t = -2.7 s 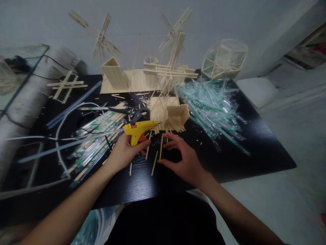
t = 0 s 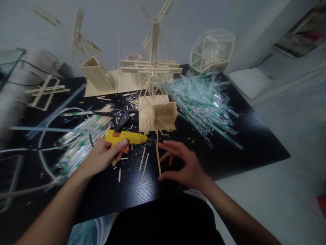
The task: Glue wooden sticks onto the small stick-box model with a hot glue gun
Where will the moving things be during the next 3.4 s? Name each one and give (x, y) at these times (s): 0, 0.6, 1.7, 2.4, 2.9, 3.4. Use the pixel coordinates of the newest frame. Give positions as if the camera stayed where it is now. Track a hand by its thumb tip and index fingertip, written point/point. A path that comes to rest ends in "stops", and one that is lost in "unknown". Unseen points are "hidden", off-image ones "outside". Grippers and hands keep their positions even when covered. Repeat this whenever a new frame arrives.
yellow hot glue gun: (125, 138) (108, 115) (110, 119) stops
short wooden stick: (158, 161) (162, 149) (157, 156) (157, 158) (156, 159) (158, 162)
short wooden stick: (145, 166) (145, 166) (153, 158) (155, 159) (155, 160) (157, 163)
left hand: (127, 141)/(124, 153) (117, 117)/(108, 131) (155, 176)/(153, 145) (157, 175)/(154, 146) (157, 177)/(154, 146) (157, 180)/(157, 148)
right hand: (158, 181)/(164, 143) (159, 163)/(167, 136) (157, 172)/(160, 140) (157, 173)/(158, 142) (157, 177)/(157, 144) (159, 161)/(158, 160)

